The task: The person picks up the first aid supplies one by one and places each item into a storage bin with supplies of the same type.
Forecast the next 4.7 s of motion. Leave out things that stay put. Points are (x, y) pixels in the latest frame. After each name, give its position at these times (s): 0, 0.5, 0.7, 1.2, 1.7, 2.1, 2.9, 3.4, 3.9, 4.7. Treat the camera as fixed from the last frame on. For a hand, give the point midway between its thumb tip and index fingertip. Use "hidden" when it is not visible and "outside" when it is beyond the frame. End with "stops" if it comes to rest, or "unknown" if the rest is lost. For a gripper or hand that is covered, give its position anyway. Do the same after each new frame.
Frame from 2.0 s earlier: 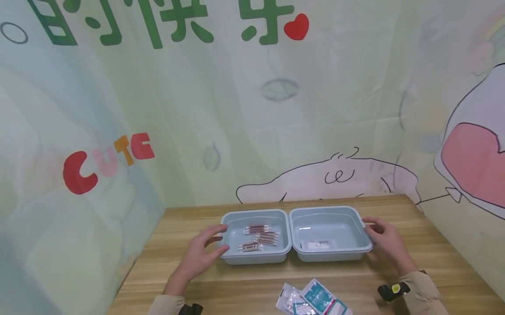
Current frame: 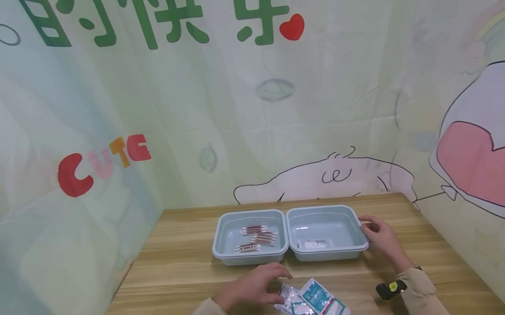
teal and white wipe sachet: (303, 310) (303, 310) (303, 310) (303, 310) (303, 310) (303, 310) (303, 310) (297, 311) (298, 308) (290, 312)
teal and white wipe sachet with pink stripe: (324, 300) (324, 300) (324, 300) (324, 300) (324, 300) (324, 300) (324, 300) (319, 306) (330, 292) (330, 292)
left hand: (279, 286) (280, 290) (281, 291) (282, 294) (282, 294) (281, 295) (280, 300) (278, 301) (274, 301) (272, 291)

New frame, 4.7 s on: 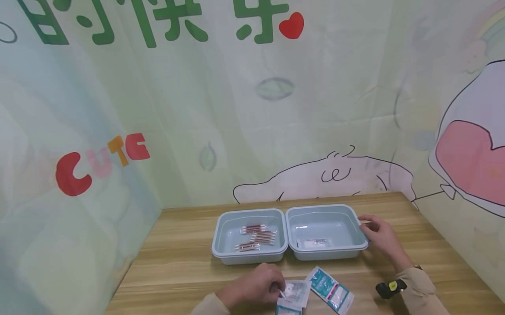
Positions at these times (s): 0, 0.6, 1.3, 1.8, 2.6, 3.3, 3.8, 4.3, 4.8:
silvery white wipe sachet: (295, 292) (294, 286) (297, 280) (297, 271) (297, 251) (301, 242) (301, 240) (306, 239) (310, 237)
left hand: (272, 290) (270, 284) (273, 278) (273, 271) (276, 253) (281, 246) (282, 246) (285, 244) (289, 244)

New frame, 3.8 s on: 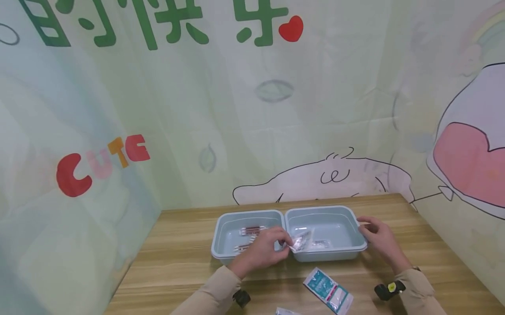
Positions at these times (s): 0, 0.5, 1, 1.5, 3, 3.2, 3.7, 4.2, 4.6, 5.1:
silvery white wipe sachet: (301, 241) (305, 240) (309, 238) (311, 238) (320, 240) stops
left hand: (281, 246) (285, 245) (288, 245) (291, 243) (293, 237) (292, 239) (293, 244) (292, 250) (289, 255) (292, 266)

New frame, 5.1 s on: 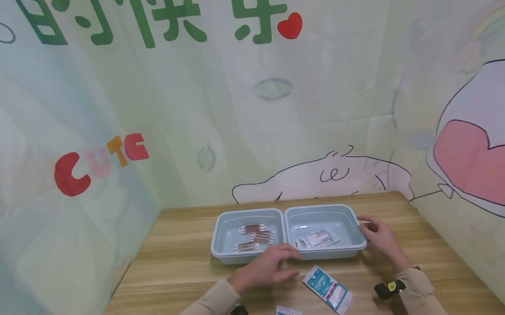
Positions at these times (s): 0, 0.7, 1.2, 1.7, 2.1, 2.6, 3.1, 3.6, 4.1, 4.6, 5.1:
teal and white wipe sachet: (288, 312) (288, 312) (288, 312) (288, 312) (288, 312) (289, 312) (287, 312) (286, 313) (285, 313) (289, 307) (291, 302)
left hand: (291, 265) (287, 285) (283, 298) (283, 302) (281, 304) (282, 309) (279, 314) outside (277, 314) (276, 301) (277, 294)

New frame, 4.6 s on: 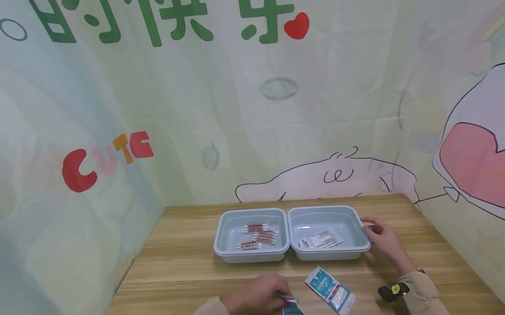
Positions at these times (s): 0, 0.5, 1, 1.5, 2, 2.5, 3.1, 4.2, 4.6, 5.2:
teal and white wipe sachet: (291, 306) (293, 302) (296, 288) (300, 282) (304, 272) (304, 265) (306, 256) (306, 247) (305, 243) (305, 243)
left hand: (278, 300) (279, 294) (280, 280) (283, 274) (287, 266) (288, 260) (289, 252) (288, 243) stops

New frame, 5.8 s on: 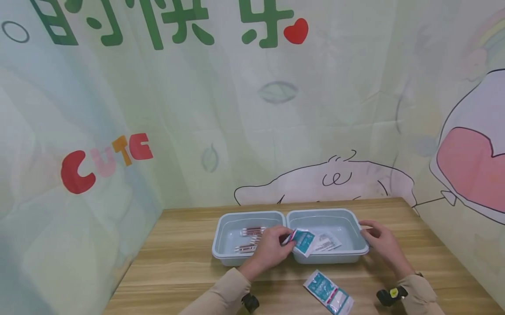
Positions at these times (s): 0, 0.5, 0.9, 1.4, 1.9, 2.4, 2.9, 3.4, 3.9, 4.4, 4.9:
teal and white wipe sachet: (303, 240) (304, 239) (305, 238) (306, 237) (306, 236) (322, 242) stops
left hand: (286, 237) (288, 235) (288, 234) (289, 234) (290, 233) (294, 231) (295, 232) (297, 234) (302, 240) (307, 247) (312, 253)

